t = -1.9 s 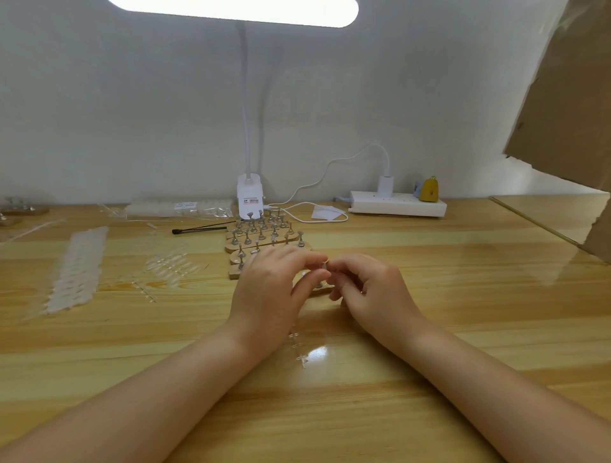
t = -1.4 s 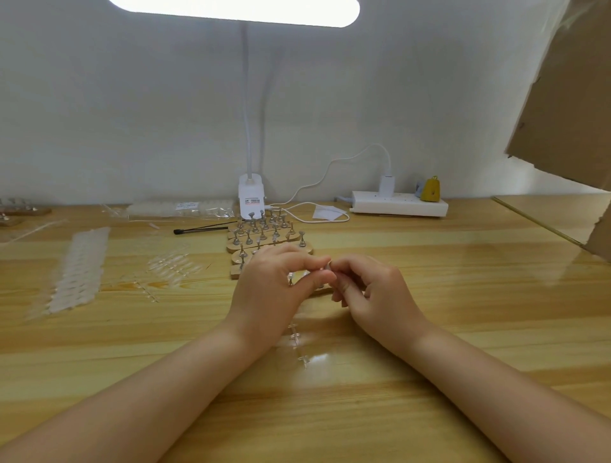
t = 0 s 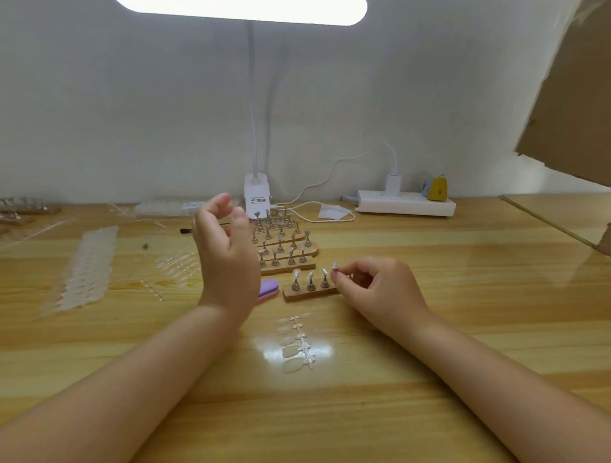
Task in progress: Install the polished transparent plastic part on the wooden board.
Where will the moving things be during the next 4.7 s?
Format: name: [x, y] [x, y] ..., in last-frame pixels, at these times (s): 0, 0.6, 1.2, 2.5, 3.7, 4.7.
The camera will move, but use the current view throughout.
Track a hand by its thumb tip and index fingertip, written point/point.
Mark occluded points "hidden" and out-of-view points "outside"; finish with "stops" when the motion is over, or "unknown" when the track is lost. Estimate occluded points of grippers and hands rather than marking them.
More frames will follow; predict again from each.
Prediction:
clear plastic strip of nail tips: [299, 343] [299, 343] [299, 343] [321, 283] [316, 294] [309, 319]
clear plastic nail tip: hidden hidden hidden hidden [321, 279] [335, 269]
left hand: [239, 209]/[234, 197] [285, 249]/[290, 251] [326, 332]/[300, 294] [322, 291]/[334, 278] [317, 277]/[313, 289] [292, 254]/[270, 265]
right hand: [333, 273]/[336, 283] [336, 271]/[337, 277] [334, 265]/[356, 283] [330, 272]/[330, 279] [320, 279]/[325, 285] [334, 268]/[334, 272]

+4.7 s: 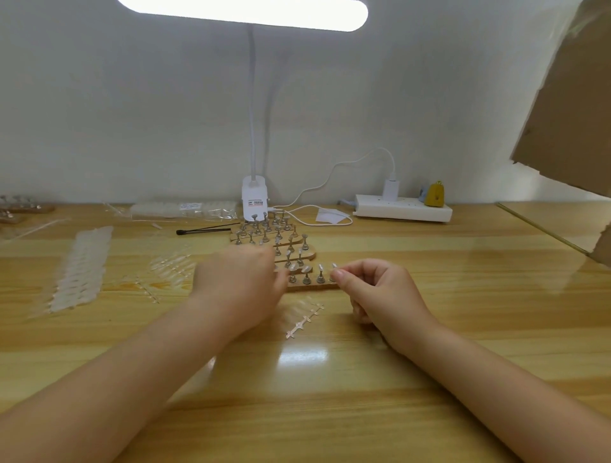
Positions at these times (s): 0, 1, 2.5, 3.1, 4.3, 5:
pink and purple nail buffer: hidden [322, 262] [324, 278] [328, 278] [326, 273] [321, 269]
left hand: [289, 258]/[267, 268] [316, 263]/[325, 250] [323, 270]/[325, 255] [336, 284]/[337, 260] [315, 279]/[327, 261] [309, 273]/[329, 248]
right hand: [331, 272]/[331, 276] [339, 269]/[338, 272] [325, 278]/[324, 288] [329, 277]/[323, 289] [335, 274]/[336, 283] [336, 272]/[337, 276]

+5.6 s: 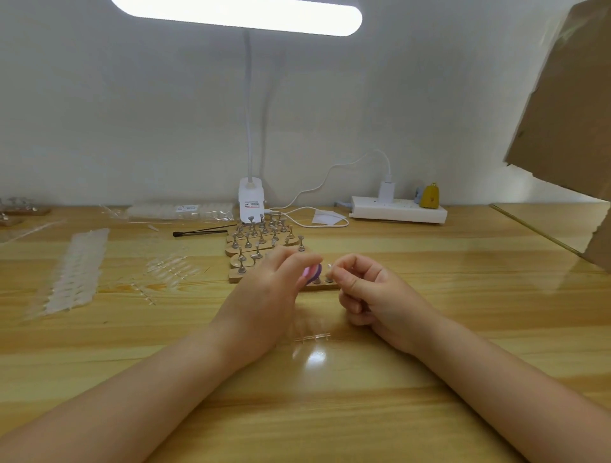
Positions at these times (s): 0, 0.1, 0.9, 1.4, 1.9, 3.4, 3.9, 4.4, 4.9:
pink and purple nail buffer: [311, 273] [321, 266] [317, 271] [339, 278] [312, 260] [320, 300] stops
small metal nail stand: hidden hidden hidden hidden hidden hidden [343, 273] [347, 265] [320, 275]
clear plastic nail tip: [331, 272] [332, 272] [334, 272] [334, 272] [335, 272] [326, 274] [342, 268] [346, 258] [315, 271]
left hand: [300, 275]/[318, 251] [313, 272]/[329, 249] [306, 275]/[322, 255] [313, 286]/[348, 273] [293, 271]/[326, 253] [328, 279]/[333, 268] [302, 267]/[304, 258] [300, 265]/[303, 258] [319, 277]/[315, 267]
right hand: [332, 274]/[332, 276] [330, 275]/[331, 279] [333, 274]/[332, 281] [334, 284]/[330, 287] [332, 282]/[338, 287] [323, 270]/[322, 290] [340, 271]/[339, 272] [345, 265]/[344, 266] [321, 284]/[314, 279]

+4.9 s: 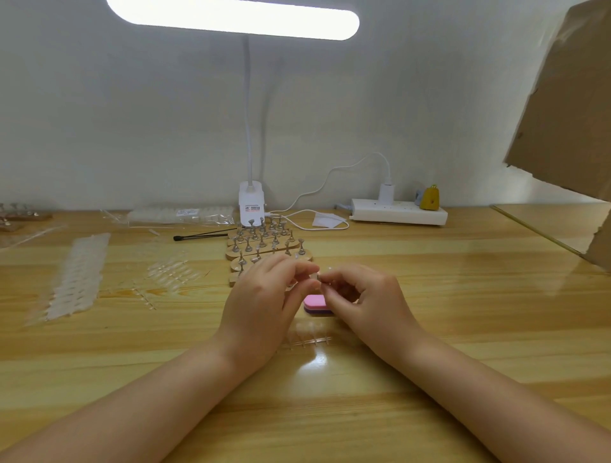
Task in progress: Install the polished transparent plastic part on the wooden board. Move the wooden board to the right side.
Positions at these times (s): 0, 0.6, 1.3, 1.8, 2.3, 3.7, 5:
wooden board with metal pegs: [318, 289] [318, 289] [318, 289] [318, 289] [318, 289] [444, 214] [575, 232]
small metal nail stand: [330, 280] [330, 280] [330, 280] [330, 280] [330, 280] [454, 216] hidden
small metal nail stand: [320, 279] [320, 279] [323, 278] [322, 287] [362, 258] [464, 224] hidden
clear plastic nail tip: [315, 275] [317, 276] [320, 274] [320, 283] [361, 251] hidden hidden
left hand: [319, 280]/[315, 271] [317, 282]/[318, 271] [319, 279]/[321, 261] [322, 288]/[322, 287] [302, 263]/[313, 264] [364, 291]/[357, 290] [411, 265]/[412, 268]
right hand: [321, 287]/[314, 283] [319, 288]/[315, 287] [323, 284]/[319, 280] [327, 292]/[321, 290] [357, 261]/[356, 262] [452, 233]/[471, 240] [529, 248]/[521, 250]

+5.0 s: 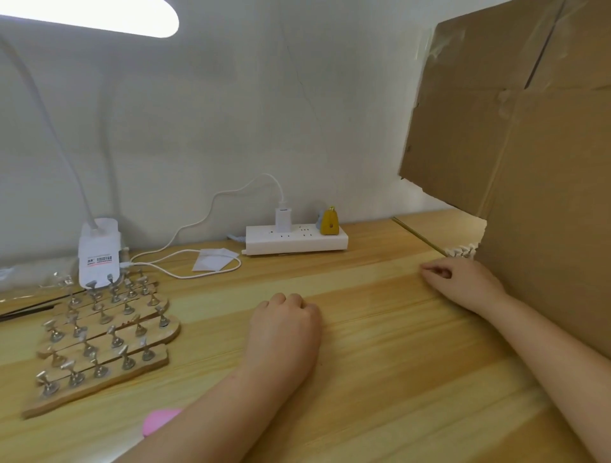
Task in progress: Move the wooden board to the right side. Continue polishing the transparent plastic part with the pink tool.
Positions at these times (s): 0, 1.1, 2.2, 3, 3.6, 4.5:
pink and purple nail buffer: [162, 422] [162, 422] [226, 379] hidden hidden [235, 363]
wooden board with metal pegs: [97, 380] [97, 380] [96, 439] [85, 450] stops
left hand: [308, 312]/[311, 311] [6, 387]/outside outside/[92, 443] outside/[105, 430] outside [64, 406]/[89, 377]
right hand: [424, 267]/[419, 267] [182, 384]/[197, 353] [200, 364]/[211, 345] outside/[141, 437] outside/[145, 440] [220, 355]/[239, 326]

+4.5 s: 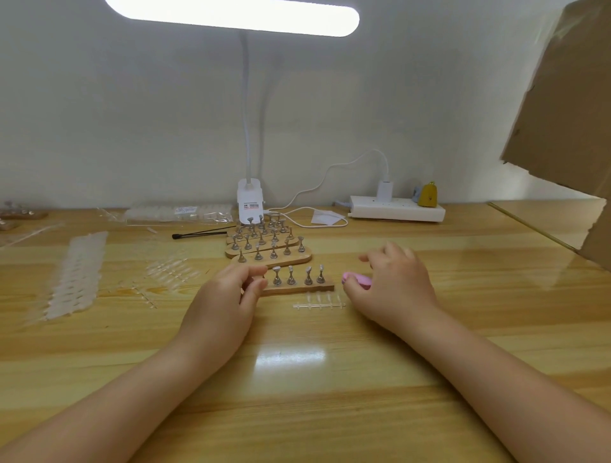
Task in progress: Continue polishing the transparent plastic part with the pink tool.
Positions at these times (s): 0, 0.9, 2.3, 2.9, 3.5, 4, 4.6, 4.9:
pink and purple nail buffer: [358, 281] [297, 306] [285, 278] [295, 286] [303, 280] [303, 277] [292, 280] [296, 281]
clear plastic nail tip: [264, 276] [290, 282] [306, 275] [310, 272] stops
left hand: [262, 276]/[272, 264] [289, 287]/[294, 276] [274, 284]/[296, 254] [301, 283]/[308, 267] [268, 287]/[305, 255] [283, 282]/[306, 251] stops
right hand: [349, 272]/[358, 259] [292, 284]/[296, 281] [309, 275]/[304, 285] [311, 272]/[307, 283] [311, 275]/[306, 285] [309, 275]/[309, 287] [312, 270]/[310, 280] [314, 269]/[309, 278]

